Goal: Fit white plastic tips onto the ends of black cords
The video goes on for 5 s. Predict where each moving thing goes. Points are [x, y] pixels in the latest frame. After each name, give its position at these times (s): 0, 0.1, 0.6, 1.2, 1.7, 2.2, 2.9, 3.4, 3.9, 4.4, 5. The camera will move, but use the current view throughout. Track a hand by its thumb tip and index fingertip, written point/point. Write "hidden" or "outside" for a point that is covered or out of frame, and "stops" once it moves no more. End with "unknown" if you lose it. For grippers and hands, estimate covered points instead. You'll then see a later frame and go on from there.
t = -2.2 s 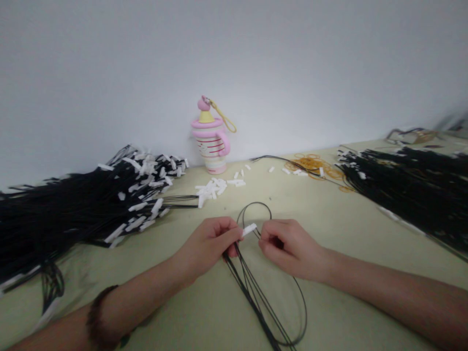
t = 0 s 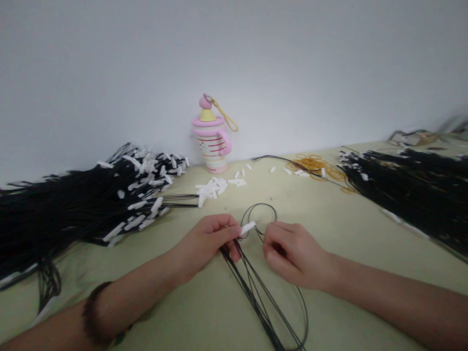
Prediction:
bunch of black cords: [243, 269] [243, 269] [242, 272] [242, 275] [243, 273] [241, 271] [237, 276] [239, 270] [235, 267] [234, 264] [236, 261]
white plastic tip: [248, 227] [248, 227] [249, 231] [253, 238] [253, 238] [249, 231] [253, 245] [251, 235] [244, 230] [240, 224] [241, 224]
left hand: [245, 228]/[243, 240] [244, 227]/[243, 241] [247, 232]/[244, 244] [250, 242]/[247, 251] [248, 236]/[250, 250] [246, 232]/[242, 244] [252, 248]/[241, 259] [249, 237]/[243, 248] [240, 230]/[236, 239] [236, 225]/[234, 234] [238, 225]/[236, 236]
right hand: [270, 250]/[273, 255] [270, 247]/[273, 253] [270, 249]/[274, 254] [269, 251]/[267, 256] [268, 251]/[269, 256] [266, 247]/[263, 251] [280, 200]/[266, 195] [253, 274]/[265, 285] [303, 192]/[300, 193] [285, 201]/[284, 210] [267, 247]/[277, 258]

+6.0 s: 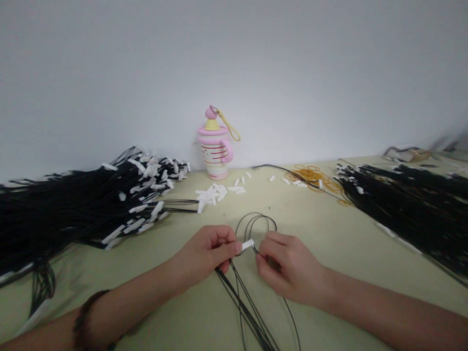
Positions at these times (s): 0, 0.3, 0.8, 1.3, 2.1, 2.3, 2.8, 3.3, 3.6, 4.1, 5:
bunch of black cords: [234, 278] [235, 282] [235, 283] [235, 271] [232, 274] [231, 272] [236, 271] [237, 271] [235, 271] [229, 269] [228, 270]
white plastic tip: [247, 245] [252, 252] [253, 254] [242, 231] [247, 242] [247, 238] [246, 235] [240, 233] [239, 231] stops
left hand: [245, 246]/[236, 257] [249, 253]/[239, 264] [249, 254]/[241, 266] [236, 229]/[231, 241] [243, 242]/[234, 254] [243, 239]/[236, 250] [243, 237]/[238, 248] [237, 233]/[235, 243] [233, 231]/[232, 242] [230, 228]/[228, 238] [232, 229]/[229, 239]
right hand: [263, 261]/[267, 268] [263, 265]/[261, 269] [262, 264]/[259, 268] [261, 255]/[256, 253] [280, 216]/[275, 203] [256, 266]/[260, 271] [254, 269]/[263, 280] [253, 270]/[257, 283] [253, 271]/[257, 283] [297, 203]/[294, 199] [301, 195]/[291, 191]

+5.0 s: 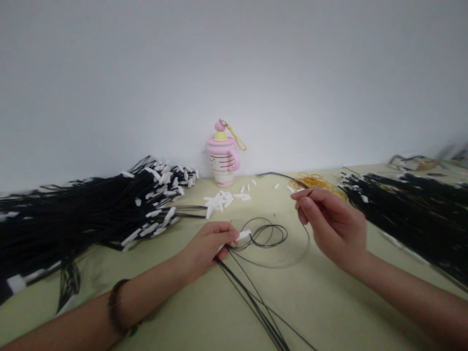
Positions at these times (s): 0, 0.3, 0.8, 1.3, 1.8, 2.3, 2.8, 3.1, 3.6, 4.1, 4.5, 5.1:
bunch of black cords: [237, 272] [239, 272] [245, 278] [245, 283] [245, 282] [245, 281] [247, 283] [248, 286] stops
white plastic tip: [244, 234] [245, 234] [251, 239] [253, 244] [252, 239] [251, 237] [253, 240] [256, 245] [259, 252] [257, 248] [256, 245] [259, 251]
left hand: [239, 234]/[237, 244] [239, 234]/[238, 244] [248, 239]/[242, 254] [251, 246]/[243, 259] [249, 242]/[243, 257] [248, 239]/[242, 254] [251, 245]/[245, 260] [254, 249]/[246, 263] [255, 256]/[249, 267] [255, 252]/[248, 267] [255, 250]/[246, 263] [255, 256]/[248, 267]
right hand: [305, 203]/[295, 199] [282, 224]/[276, 229] [263, 252]/[273, 267] [264, 255]/[273, 268] [264, 253]/[272, 266] [267, 259]/[250, 251] [266, 263]/[264, 273] [267, 262]/[263, 271] [266, 278]/[269, 288] [266, 267]/[270, 277] [269, 262]/[276, 276] [266, 274]/[270, 285]

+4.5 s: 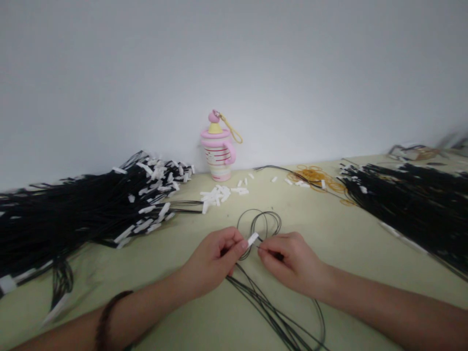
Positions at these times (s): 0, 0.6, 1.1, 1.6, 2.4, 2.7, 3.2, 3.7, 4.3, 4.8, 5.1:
right hand: [265, 255]/[273, 269] [262, 267]/[267, 278] [261, 257]/[269, 269] [261, 260]/[268, 270] [260, 268]/[265, 278] [262, 257]/[267, 268] [262, 260]/[266, 270] [262, 258]/[266, 269] [262, 258]/[267, 268] [262, 259]/[268, 268] [263, 261]/[271, 270]

